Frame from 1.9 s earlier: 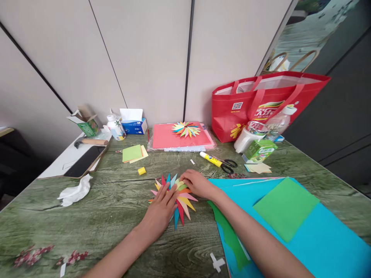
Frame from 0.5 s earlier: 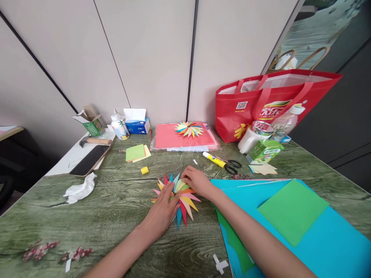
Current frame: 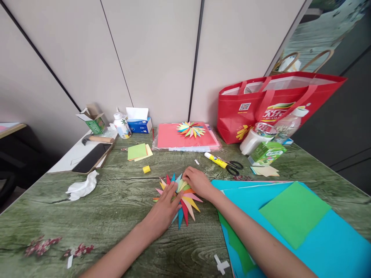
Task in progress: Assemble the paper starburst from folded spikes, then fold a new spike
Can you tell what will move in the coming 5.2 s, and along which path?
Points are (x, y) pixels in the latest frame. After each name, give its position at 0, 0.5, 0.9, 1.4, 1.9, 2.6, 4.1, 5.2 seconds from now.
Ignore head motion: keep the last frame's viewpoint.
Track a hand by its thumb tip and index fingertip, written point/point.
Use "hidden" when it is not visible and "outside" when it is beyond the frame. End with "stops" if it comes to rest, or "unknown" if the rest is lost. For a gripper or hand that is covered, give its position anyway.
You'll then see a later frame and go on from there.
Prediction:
left hand: (179, 205)/(184, 193) (180, 205)/(184, 191) (181, 205)/(183, 190) (176, 201)/(179, 188) (176, 200)/(180, 185) (168, 199)/(174, 182) (164, 211)/(164, 196) (169, 220)/(171, 204)
right hand: (185, 178)/(184, 179) (188, 199)/(181, 189) (185, 204)/(179, 195) (185, 204)/(181, 193) (182, 204)/(175, 186) (181, 202)/(175, 184) (184, 198)/(174, 187) (183, 207)/(176, 185)

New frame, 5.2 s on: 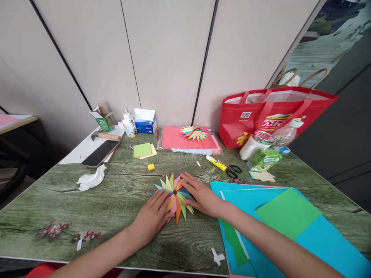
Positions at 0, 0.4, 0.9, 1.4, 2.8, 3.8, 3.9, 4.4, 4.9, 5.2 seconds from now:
left hand: (171, 213)/(174, 199) (167, 206)/(171, 195) (169, 206)/(172, 192) (171, 206)/(174, 191) (173, 202)/(180, 189) (173, 202)/(181, 194) (173, 203)/(181, 195) (172, 204)/(182, 196) (172, 205)/(180, 199) (172, 204)/(179, 199)
right hand: (184, 202)/(179, 182) (184, 201)/(181, 186) (181, 207)/(175, 186) (178, 207)/(173, 190) (191, 192)/(188, 190) (187, 202)/(185, 194) (185, 206)/(184, 196) (187, 213)/(180, 196) (188, 211)/(180, 197) (188, 210)/(180, 197)

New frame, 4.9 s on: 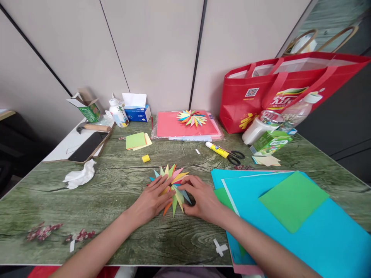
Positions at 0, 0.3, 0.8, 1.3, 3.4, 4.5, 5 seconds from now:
multicolored paper starburst: (172, 188) (172, 187) (169, 188) (170, 189) (169, 196) (173, 190) (173, 195)
left hand: (169, 199)/(177, 192) (169, 198)/(176, 192) (168, 198)/(164, 171) (169, 194)/(172, 175) (174, 177)/(178, 163) (144, 182)/(146, 178) (157, 197)/(151, 180)
right hand: (186, 204)/(178, 190) (186, 203)/(177, 190) (179, 199)/(175, 183) (175, 200)/(169, 182) unknown

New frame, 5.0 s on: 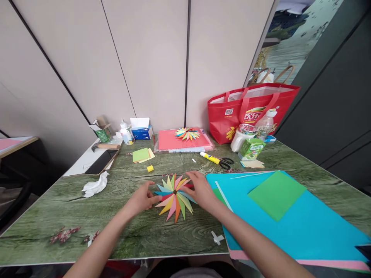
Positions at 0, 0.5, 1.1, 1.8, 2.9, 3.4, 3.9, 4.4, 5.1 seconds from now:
left hand: (162, 196)/(157, 185) (168, 199)/(164, 173) (170, 186)/(173, 176) (168, 181)/(170, 183) (167, 182)/(168, 184) (167, 183)/(169, 185) (168, 183)/(170, 185) (170, 179)/(170, 178) (171, 177)/(167, 178)
right hand: (181, 191)/(184, 175) (177, 182)/(180, 176) (175, 183)/(175, 177) (174, 186)/(174, 179) (174, 187)/(175, 180) (173, 188)/(176, 184) (173, 188)/(176, 185) (173, 183)/(176, 184) (176, 182)/(175, 179)

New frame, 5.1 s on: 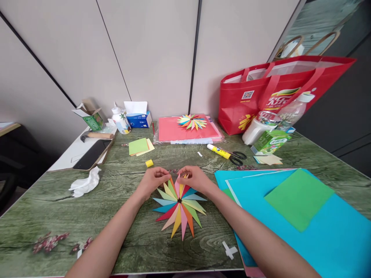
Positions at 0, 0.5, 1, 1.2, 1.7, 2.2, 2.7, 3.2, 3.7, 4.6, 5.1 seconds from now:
multicolored paper starburst: (180, 202) (180, 203) (178, 206) (179, 206) (181, 205) (182, 205) (184, 205) (182, 213) (182, 212) (183, 229) (189, 257)
left hand: (173, 176)/(169, 177) (176, 179)/(172, 180) (178, 179)/(174, 181) (176, 178)/(175, 176) (176, 177)/(174, 177) (173, 173)/(173, 173) (173, 190)/(171, 175) (186, 228)/(178, 193) (185, 218)/(178, 193) (154, 203)/(162, 187) (162, 215)/(165, 196)
right hand: (179, 181)/(178, 177) (178, 183)/(176, 178) (176, 188)/(176, 179) (176, 187)/(176, 179) (178, 179)/(177, 175) (179, 180)/(178, 177) (183, 194)/(176, 179) (186, 219)/(176, 197) (184, 217)/(176, 199) outside/(176, 228) (199, 276)/(181, 257)

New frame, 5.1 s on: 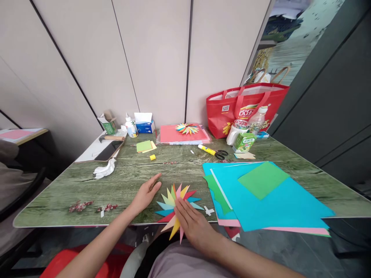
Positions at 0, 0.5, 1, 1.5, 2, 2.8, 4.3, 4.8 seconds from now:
multicolored paper starburst: (179, 211) (179, 218) (182, 184) (175, 161) (172, 158) (172, 161) (165, 129) (165, 129)
yellow glue stick cap: (152, 158) (152, 158) (152, 158) (152, 158) (152, 158) (152, 158) (153, 158) (161, 159)
left hand: (161, 182)/(163, 174) (165, 195)/(164, 178) (155, 177)/(161, 174) (172, 158)/(173, 158) (169, 157)/(170, 157) (169, 158)/(170, 159) (153, 159)/(154, 151) (163, 161)/(161, 149)
right hand: (185, 222)/(173, 210) (187, 231)/(175, 219) (188, 186)/(181, 183) (177, 158)/(178, 160) (175, 155)/(174, 158) (180, 156)/(180, 158) unknown

